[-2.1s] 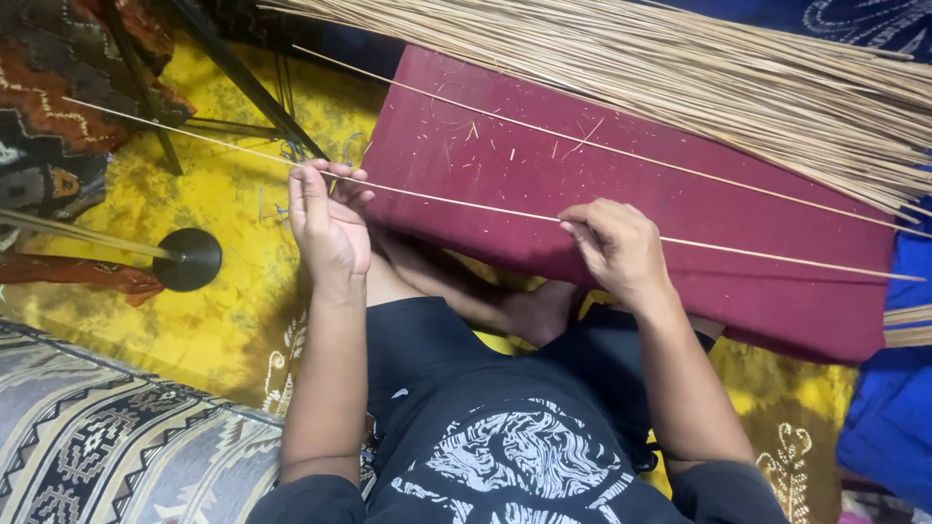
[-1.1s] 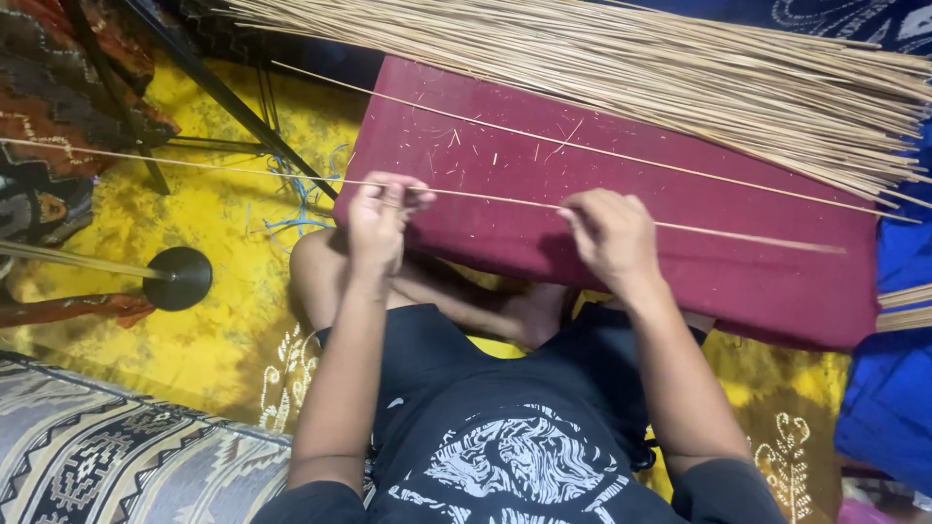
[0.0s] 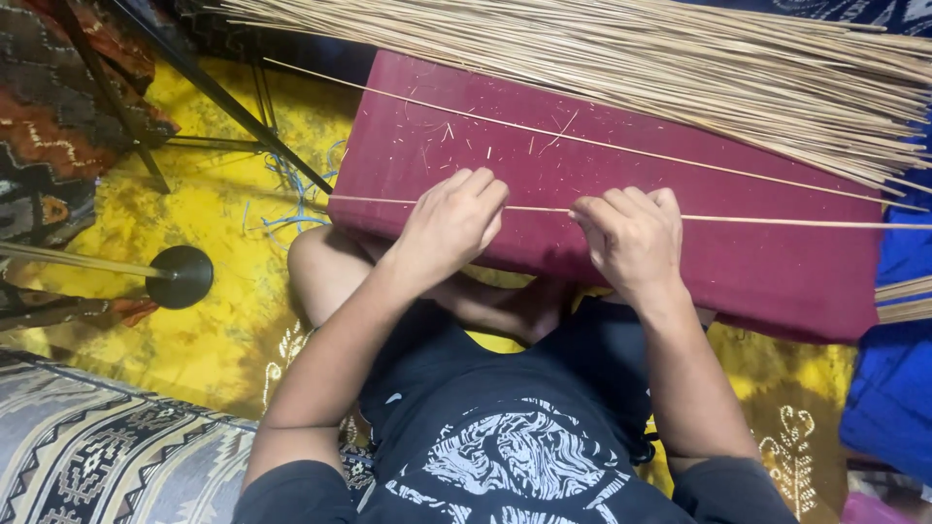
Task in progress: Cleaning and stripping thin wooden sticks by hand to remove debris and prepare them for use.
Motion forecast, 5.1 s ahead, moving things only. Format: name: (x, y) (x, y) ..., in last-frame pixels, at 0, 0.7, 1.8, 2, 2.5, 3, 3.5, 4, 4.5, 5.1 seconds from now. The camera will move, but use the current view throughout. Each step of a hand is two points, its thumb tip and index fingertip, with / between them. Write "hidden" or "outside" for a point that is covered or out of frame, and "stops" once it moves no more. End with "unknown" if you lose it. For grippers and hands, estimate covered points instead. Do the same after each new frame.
long thin wooden stick: (517, 208) (543, 215) (545, 222) (547, 222) (549, 192) (547, 208) (553, 209) stops
left hand: (498, 204)/(492, 203) (504, 213)/(497, 208) (505, 224)/(501, 222) (506, 225)/(504, 222) (523, 200)/(527, 194) (546, 211)/(547, 206) (547, 212)/(544, 207) (549, 216)/(541, 216) (508, 185)/(514, 189) (549, 209)/(549, 204)
right hand: (573, 208)/(580, 211) (575, 207)/(584, 210) (581, 220)/(583, 218) (579, 214)/(586, 218) (611, 218)/(612, 198) (589, 198)/(583, 198) (584, 199)/(579, 199) (579, 206)/(573, 206) (600, 199)/(593, 199) (591, 200)/(583, 200)

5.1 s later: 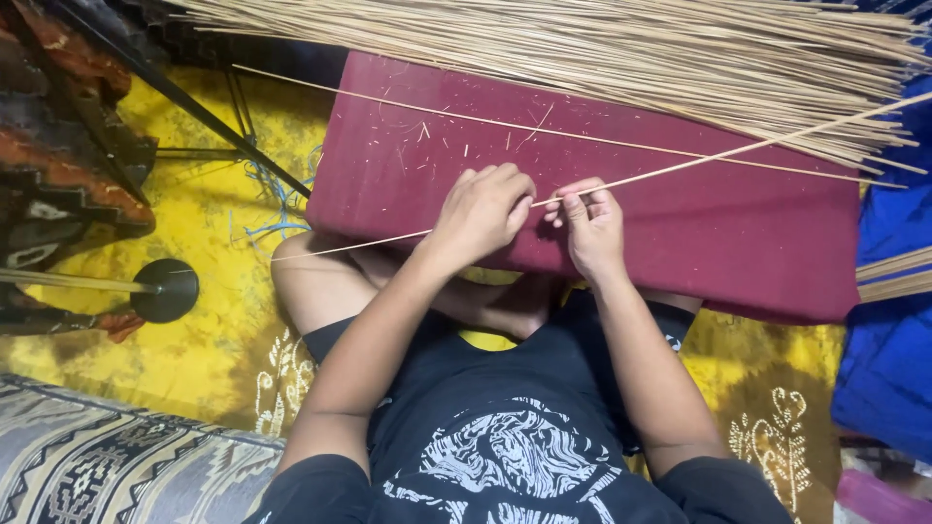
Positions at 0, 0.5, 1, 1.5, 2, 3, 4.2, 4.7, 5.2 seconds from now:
long thin wooden stick: (536, 204) (545, 208) (482, 196) (440, 181) (490, 195) (501, 202) (498, 202) (489, 199) (453, 194)
left hand: (527, 202)/(528, 197) (538, 206)/(533, 211) (527, 195)/(525, 198) (505, 188)/(499, 186) (541, 194)/(533, 191) (535, 200)/(535, 204) (523, 190)/(523, 198) (534, 198)/(532, 197) (510, 193)/(507, 189)
right hand: (569, 191)/(562, 191) (572, 195)/(565, 196) (584, 184)/(578, 183) (598, 182)/(587, 181) (570, 187)/(565, 185) (571, 197)/(563, 196) (568, 196)/(561, 195) (565, 193)/(560, 190) (592, 184)/(583, 180)

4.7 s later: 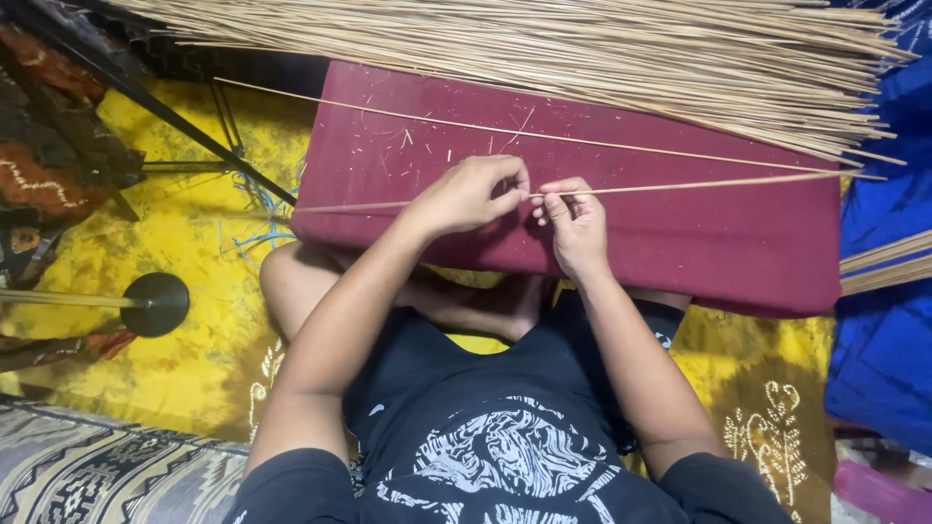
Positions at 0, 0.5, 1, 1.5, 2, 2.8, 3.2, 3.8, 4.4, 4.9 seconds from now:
long thin wooden stick: (473, 199) (437, 196) (435, 202) (443, 207) (541, 174) (536, 197) (539, 177) (530, 214) (538, 180) (526, 185)
left hand: (517, 198)/(515, 196) (493, 193)/(489, 189) (496, 202)/(494, 203) (497, 205)/(496, 199) (479, 182)/(479, 180) (502, 199)/(510, 200) (452, 182)/(457, 181) (475, 213)/(484, 220) (448, 193)/(456, 189) (456, 197)/(459, 196)
right hand: (549, 192)/(543, 189) (575, 182)/(566, 178) (589, 180)/(567, 183) (602, 176)/(580, 178) (661, 167)/(650, 158) (614, 172)/(596, 176) (615, 171)/(601, 170) (620, 172)/(600, 178) (585, 170)/(572, 167) (557, 169)/(537, 175)

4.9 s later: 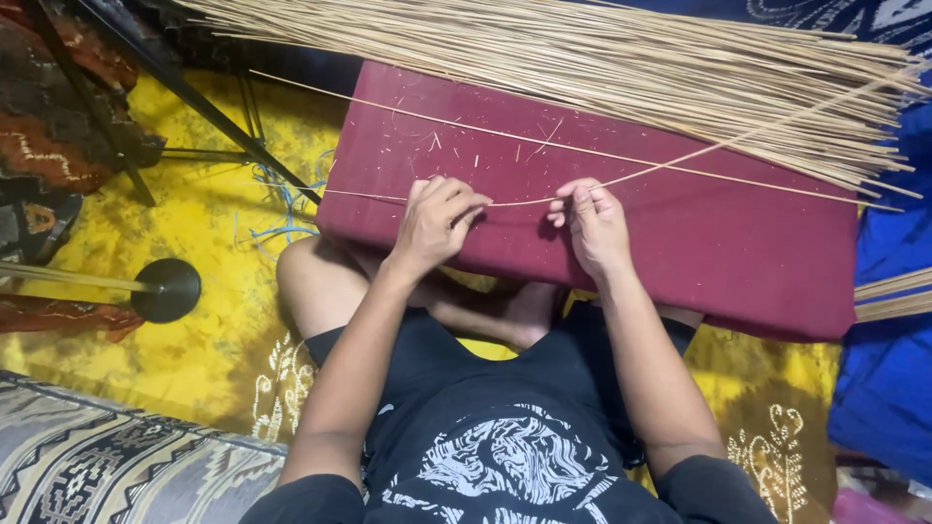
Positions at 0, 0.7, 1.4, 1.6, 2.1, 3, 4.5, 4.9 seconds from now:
long thin wooden stick: (553, 199) (592, 208) (598, 221) (598, 223) (599, 210) (600, 221) (530, 198) (528, 197)
left hand: (483, 206)/(486, 206) (504, 207)/(505, 203) (510, 211)/(503, 212) (510, 212)/(502, 215) (507, 213)/(502, 216) (511, 220)/(505, 223) (338, 186)/(352, 179) (361, 185)/(376, 181)
right hand: (585, 185)/(563, 190) (533, 202)/(526, 201) (528, 208)/(521, 209) (528, 210)/(521, 210) (536, 205)/(527, 207) (532, 215)/(525, 216) (560, 194)/(551, 191) (488, 245)/(486, 249)

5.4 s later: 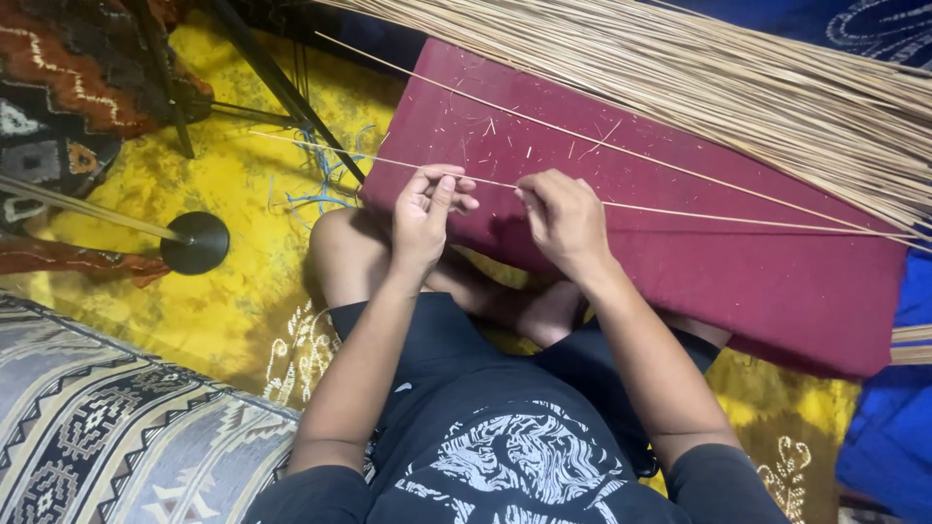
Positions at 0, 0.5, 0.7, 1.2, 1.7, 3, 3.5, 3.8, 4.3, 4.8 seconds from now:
long thin wooden stick: (594, 201) (587, 194) (588, 196) (587, 200) (587, 200) (583, 203) (577, 214) (578, 218) (579, 214) (589, 209)
left hand: (447, 179)/(459, 171) (437, 197)/(447, 184) (464, 205)/(475, 195) (494, 190)/(501, 183) (494, 191)/(501, 183) (489, 187)/(494, 180) (487, 189)/(491, 186) (484, 194)/(488, 191) (490, 195)/(493, 190) (409, 161)/(447, 177)

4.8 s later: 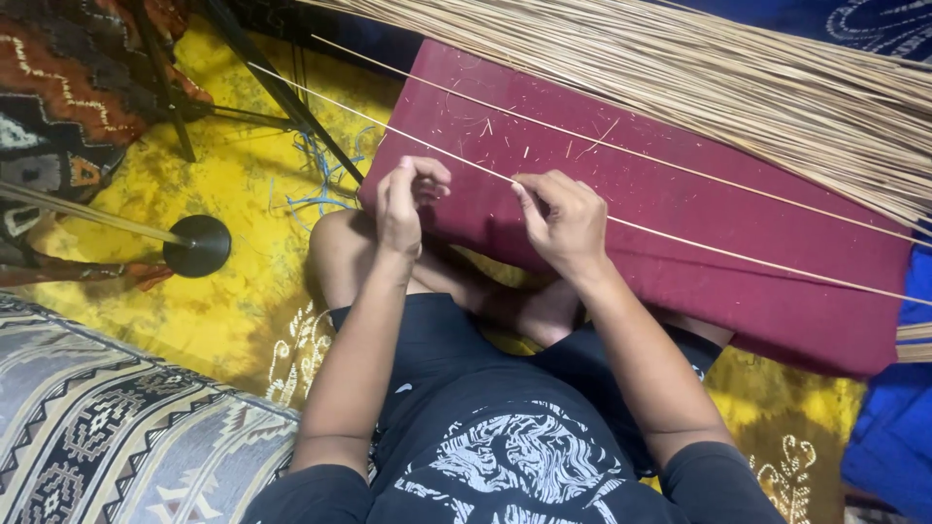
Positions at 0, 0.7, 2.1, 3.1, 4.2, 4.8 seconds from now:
long thin wooden stick: (585, 210) (557, 214) (490, 179) (451, 191) (461, 159) (457, 149)
left hand: (405, 163)/(444, 179) (433, 177)/(445, 175) (467, 172)/(477, 169) (523, 215)/(526, 208) (461, 210)/(466, 199) (298, 104)/(337, 120)
right hand: (518, 186)/(513, 185) (515, 202)/(508, 202) (642, 230)/(637, 225) (632, 245)/(630, 244) (658, 239)/(657, 238) (653, 235)/(657, 232)

